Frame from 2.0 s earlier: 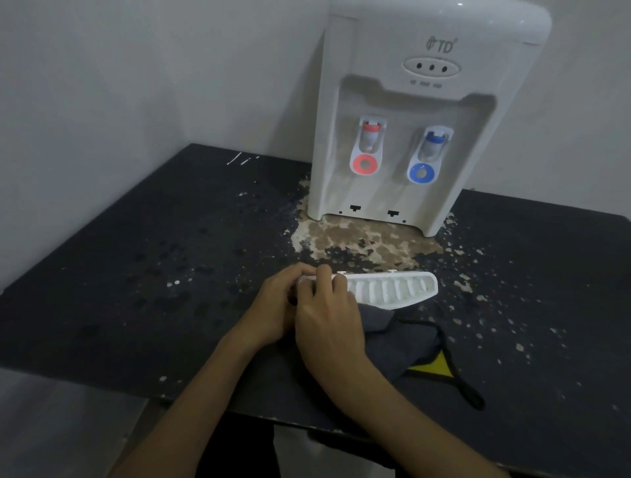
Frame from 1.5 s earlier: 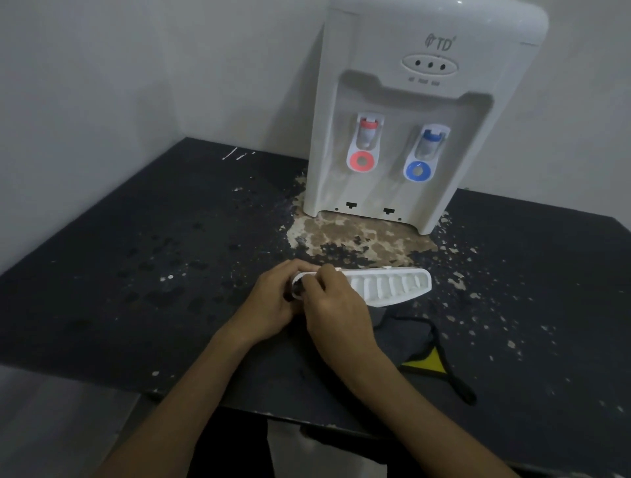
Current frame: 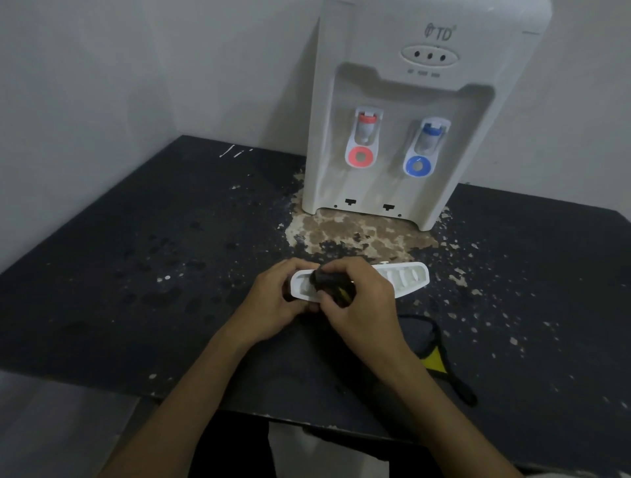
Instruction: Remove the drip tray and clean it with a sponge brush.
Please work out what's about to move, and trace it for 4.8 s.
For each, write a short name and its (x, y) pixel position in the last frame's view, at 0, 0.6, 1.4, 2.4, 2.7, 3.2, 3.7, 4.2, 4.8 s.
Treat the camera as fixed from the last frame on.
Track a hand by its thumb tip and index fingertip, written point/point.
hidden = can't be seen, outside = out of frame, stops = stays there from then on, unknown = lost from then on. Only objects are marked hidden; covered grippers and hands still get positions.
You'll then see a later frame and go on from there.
gray and yellow cleaning cloth: (394, 339) (391, 338) (388, 340) (397, 341) (387, 359) (402, 344) stops
right hand: (323, 294)/(324, 270) (312, 291)/(315, 282) (319, 325)/(320, 302) (312, 289)/(311, 291) (337, 281)/(334, 291) (333, 285)/(332, 270) (323, 307)/(330, 300) (319, 288)/(326, 276) (335, 301)/(333, 296)

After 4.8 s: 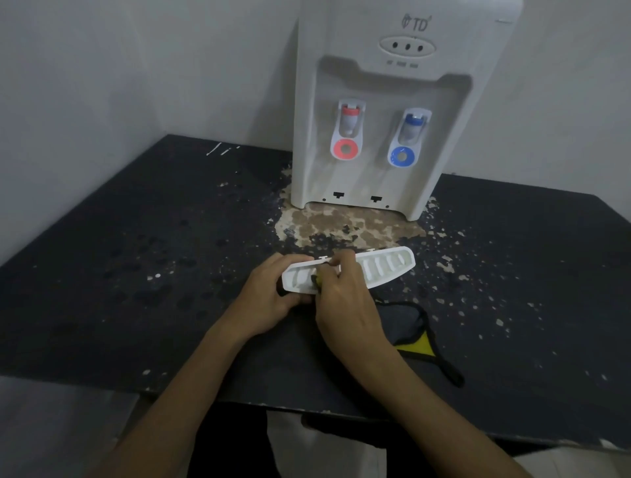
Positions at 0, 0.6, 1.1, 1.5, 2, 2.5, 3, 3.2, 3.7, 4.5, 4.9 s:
gray and yellow cleaning cloth: (389, 327) (383, 327) (387, 327) (380, 336) (366, 342) (389, 330) (372, 347) (372, 348) (372, 351) (392, 330) (397, 330)
right hand: (326, 291)/(324, 286) (314, 283)/(313, 275) (324, 293)/(315, 284) (311, 292)/(317, 271) (341, 281)/(339, 271) (319, 278)/(334, 275) (332, 293)/(331, 279) (334, 295)/(332, 278) (333, 296)/(332, 290) (332, 309)/(336, 305) (342, 296)/(332, 297)

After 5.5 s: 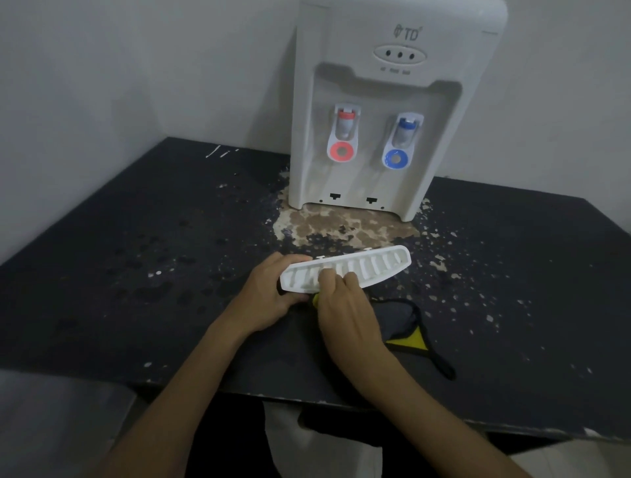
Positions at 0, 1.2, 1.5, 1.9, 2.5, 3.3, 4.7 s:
gray and yellow cleaning cloth: (385, 325) (396, 325) (395, 327) (390, 330) (400, 329) (400, 329) (406, 331)
right hand: (333, 293)/(323, 296) (344, 297)/(347, 286) (335, 295)/(350, 287) (353, 303)/(346, 287) (345, 314)/(348, 303) (340, 310)/(348, 303) (356, 294)/(356, 289)

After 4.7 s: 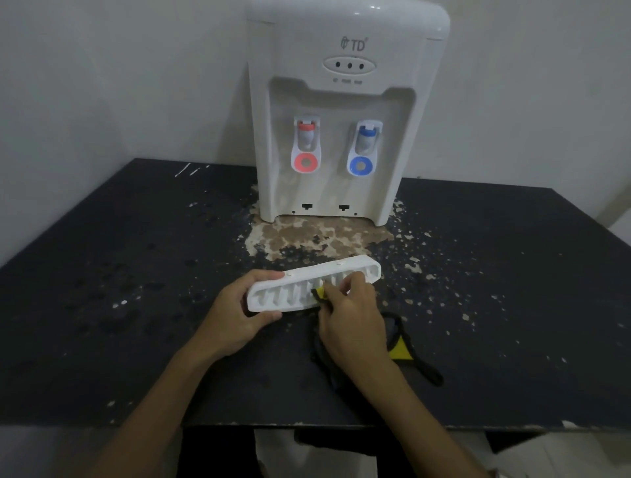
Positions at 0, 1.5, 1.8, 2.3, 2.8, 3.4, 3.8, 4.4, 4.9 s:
gray and yellow cleaning cloth: (383, 339) (343, 356) (344, 358) (344, 357) (349, 355) (352, 353) (351, 355) (354, 345) (355, 348)
left hand: (281, 313)/(285, 277) (292, 318)/(284, 275) (292, 319)/(283, 276) (286, 315)/(280, 274) (281, 316)/(277, 276) (279, 315)/(278, 275) (276, 313)/(278, 275) (276, 302)/(283, 265) (298, 306)/(281, 266)
right hand: (330, 305)/(330, 300) (317, 312)/(316, 307) (321, 314)/(311, 296) (325, 315)/(319, 308) (329, 300)/(330, 304) (338, 316)/(336, 301) (335, 318)/(329, 301) (334, 294)/(338, 274) (330, 296)/(337, 295)

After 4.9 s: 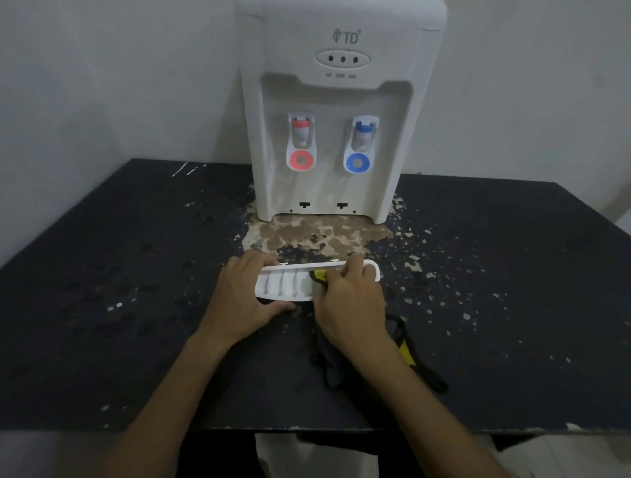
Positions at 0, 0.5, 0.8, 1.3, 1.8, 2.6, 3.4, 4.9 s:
right hand: (327, 296)/(334, 295) (335, 285)/(333, 275) (326, 294)/(335, 291) (331, 287)/(335, 283) (329, 286)/(335, 278) (336, 303)/(348, 298) (329, 301)/(339, 298) (345, 283)/(338, 285)

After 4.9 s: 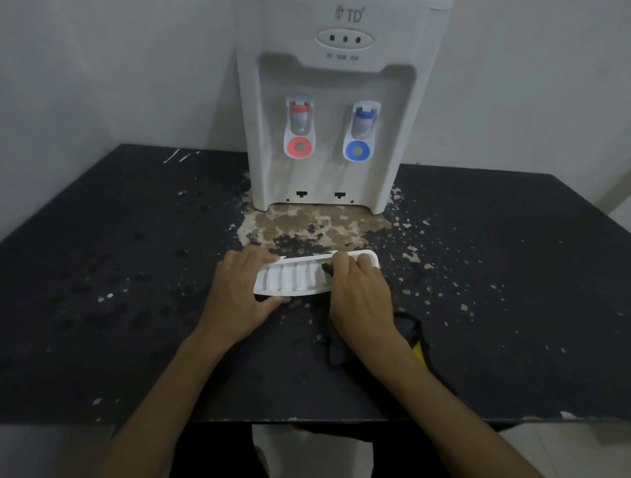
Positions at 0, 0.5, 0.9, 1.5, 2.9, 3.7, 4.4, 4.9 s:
gray and yellow cleaning cloth: (363, 340) (358, 335) (364, 322) (387, 319) (363, 331) (365, 328) (376, 327) (368, 328)
left hand: (286, 301)/(277, 261) (285, 301)/(277, 262) (288, 300)/(277, 261) (283, 302)/(274, 261) (281, 299)/(290, 255) stops
right hand: (344, 274)/(336, 276) (350, 284)/(352, 264) (370, 269)/(363, 255) (413, 267)/(399, 244) (371, 281)/(360, 235) (374, 292)/(359, 234) (382, 285)/(374, 266) (383, 278)/(372, 281)

